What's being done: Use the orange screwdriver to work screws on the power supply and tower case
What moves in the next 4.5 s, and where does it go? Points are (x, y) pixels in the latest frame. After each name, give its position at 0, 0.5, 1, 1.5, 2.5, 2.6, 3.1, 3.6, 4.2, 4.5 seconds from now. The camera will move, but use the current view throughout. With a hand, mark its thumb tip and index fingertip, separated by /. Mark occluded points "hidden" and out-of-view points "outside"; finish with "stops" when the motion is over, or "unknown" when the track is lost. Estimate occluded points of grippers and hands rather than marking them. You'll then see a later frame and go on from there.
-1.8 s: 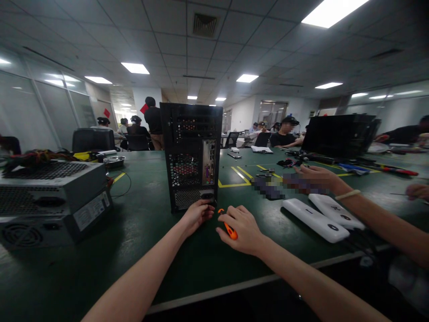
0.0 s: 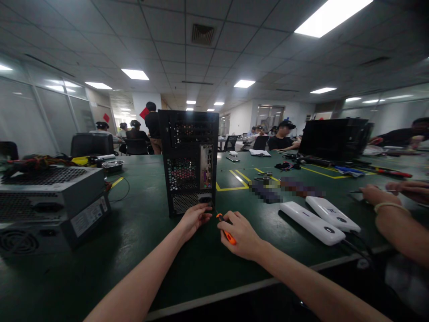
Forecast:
orange screwdriver: (225, 230) (224, 230) (225, 229) (226, 230) (226, 226) (226, 225) (227, 213) (223, 222) (225, 217) (221, 224)
right hand: (223, 232)/(220, 228) (222, 231)/(218, 229) (224, 230)/(221, 226) (223, 230)/(220, 228) (224, 228)/(222, 226) (223, 226)/(222, 222) (221, 212)/(220, 212) (217, 222)/(217, 218) (219, 219)/(218, 213) (218, 228)/(217, 224)

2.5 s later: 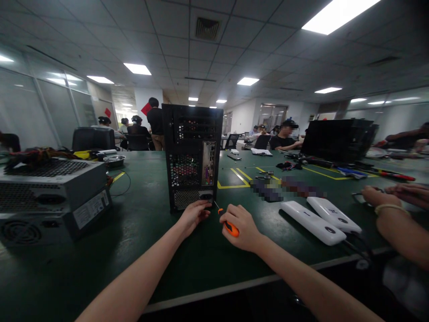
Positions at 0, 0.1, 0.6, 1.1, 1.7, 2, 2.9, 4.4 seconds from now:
orange screwdriver: (227, 224) (227, 222) (228, 210) (224, 219) (226, 215) (222, 222) (230, 209) (225, 215)
right hand: (225, 225)/(223, 223) (224, 223)/(223, 219) (223, 210)/(222, 210) (219, 219)/(218, 216) (221, 216)/(219, 211) (220, 225)/(218, 221) (226, 209)/(227, 206) (222, 218)/(220, 212)

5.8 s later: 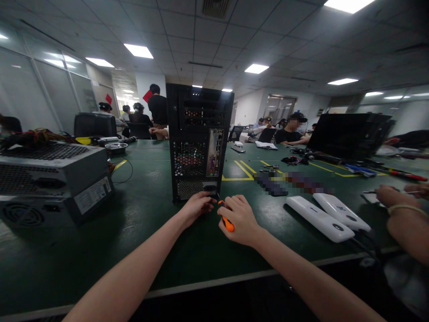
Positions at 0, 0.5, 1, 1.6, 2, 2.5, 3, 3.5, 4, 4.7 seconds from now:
orange screwdriver: (225, 218) (225, 216) (229, 213) (235, 205) (232, 213) (228, 215) (238, 203) (231, 210) (235, 206) (228, 214)
right hand: (221, 219)/(221, 216) (221, 219)/(221, 214) (224, 213)/(223, 210) (231, 203)/(232, 203) (227, 213)/(226, 212) (224, 212)/(223, 211) (232, 200)/(235, 202) (226, 209)/(225, 208) (229, 203)/(230, 202) (224, 211)/(223, 209)

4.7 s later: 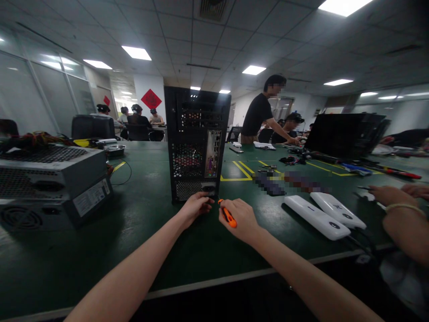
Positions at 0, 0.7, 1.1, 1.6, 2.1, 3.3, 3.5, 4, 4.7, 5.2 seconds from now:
orange screwdriver: (227, 214) (229, 212) (235, 204) (232, 209) (231, 211) (230, 215) (228, 219) (219, 223) (256, 198) (260, 198)
left hand: (210, 199)/(211, 195) (213, 196)/(215, 191) (213, 196)/(216, 190) (212, 197)/(215, 190) (213, 196)/(215, 190) (210, 197)/(212, 193) (210, 197)/(212, 193) (211, 197)/(212, 193) (216, 191)/(217, 189) (220, 189)/(218, 191)
right hand: (222, 212)/(221, 209) (224, 209)/(224, 209) (229, 203)/(230, 202) (227, 209)/(227, 207) (226, 210)/(226, 209) (226, 213)/(224, 212) (227, 215)/(223, 213) (218, 217)/(215, 217) (247, 194)/(249, 195) (251, 193)/(251, 194)

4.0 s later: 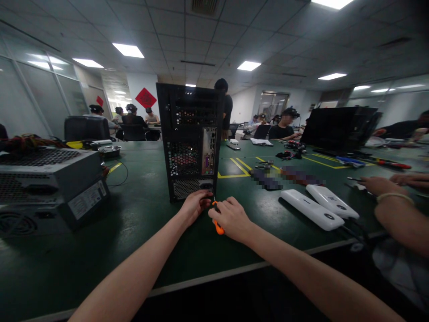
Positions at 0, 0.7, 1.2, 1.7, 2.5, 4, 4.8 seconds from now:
orange screwdriver: (217, 219) (253, 193) (256, 193) (252, 194) (230, 208) (236, 196) (211, 222)
left hand: (208, 194)/(210, 190) (214, 188)/(215, 187) (217, 186)/(216, 188) (217, 188)/(219, 194) (205, 194)/(208, 193) (205, 189)/(207, 185) (205, 189)/(206, 184)
right hand: (215, 214)/(213, 214) (244, 190)/(245, 191) (248, 189)/(248, 189) (244, 190)/(245, 191) (227, 209)/(223, 204) (233, 195)/(226, 191) (202, 234)/(207, 220)

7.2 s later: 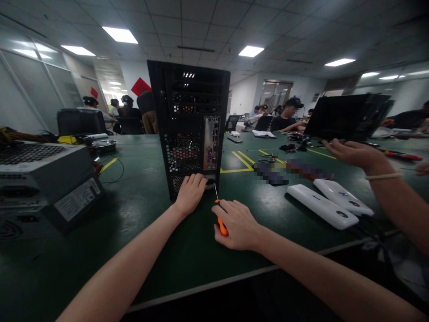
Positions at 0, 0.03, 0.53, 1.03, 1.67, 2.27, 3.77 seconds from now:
orange screwdriver: (221, 219) (220, 219) (226, 212) (230, 208) (227, 214) (235, 201) (232, 203)
left hand: (206, 186)/(206, 181) (206, 186)/(207, 181) (198, 183)/(194, 173) (179, 173)/(174, 169) (171, 170)/(172, 176) unknown
right hand: (216, 227)/(215, 215) (216, 227)/(214, 212) (222, 212)/(222, 209) (223, 208)/(224, 207) (223, 214)/(220, 213) (227, 202)/(226, 196) (229, 206)/(225, 201)

